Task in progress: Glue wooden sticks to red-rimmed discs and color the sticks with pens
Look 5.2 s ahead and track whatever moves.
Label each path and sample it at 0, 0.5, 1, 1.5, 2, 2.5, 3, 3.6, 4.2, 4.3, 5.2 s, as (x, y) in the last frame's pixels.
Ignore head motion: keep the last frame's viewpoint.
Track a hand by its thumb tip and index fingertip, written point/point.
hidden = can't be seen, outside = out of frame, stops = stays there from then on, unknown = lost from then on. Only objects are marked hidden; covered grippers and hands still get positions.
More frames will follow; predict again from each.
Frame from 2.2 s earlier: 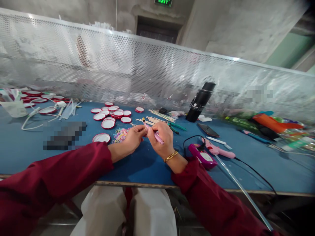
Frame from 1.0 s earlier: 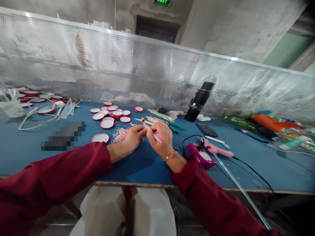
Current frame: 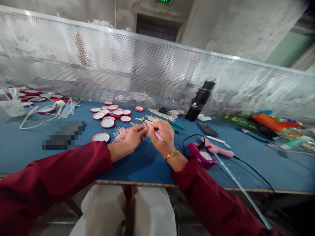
pink pen: (156, 132) (155, 134) (155, 133) (158, 132) (160, 127) (158, 128) (157, 127) (155, 130) stops
right hand: (152, 128)/(153, 132) (151, 128)/(152, 132) (150, 128)/(152, 132) (153, 125)/(154, 129) (155, 123)/(154, 121) (152, 124)/(154, 122) (153, 124)/(153, 124) (151, 127)/(153, 131) stops

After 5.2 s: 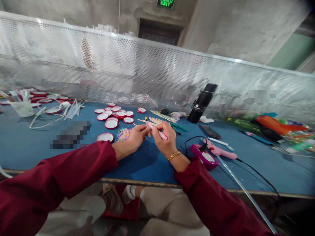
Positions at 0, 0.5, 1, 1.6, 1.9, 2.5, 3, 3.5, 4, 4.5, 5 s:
pink pen: (157, 131) (158, 132) (158, 131) (157, 131) (158, 131) (158, 132) (159, 131) (158, 131) (159, 130) (161, 130) (162, 125)
right hand: (154, 128)/(157, 132) (155, 128)/(157, 132) (154, 129)/(157, 132) (154, 128)/(156, 132) (154, 128)/(156, 132) (155, 128)/(156, 132) (155, 128)/(157, 132) (155, 128)/(157, 132) (156, 128)/(158, 132) (157, 127)/(159, 131) (159, 123)/(158, 121)

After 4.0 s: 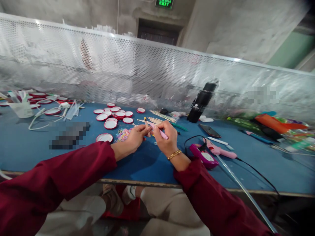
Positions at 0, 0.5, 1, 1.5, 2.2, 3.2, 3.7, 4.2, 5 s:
right hand: (155, 128)/(157, 132) (156, 127)/(158, 131) (158, 123)/(157, 121) (159, 123)/(160, 126) (157, 125)/(157, 124) (154, 127)/(154, 129) stops

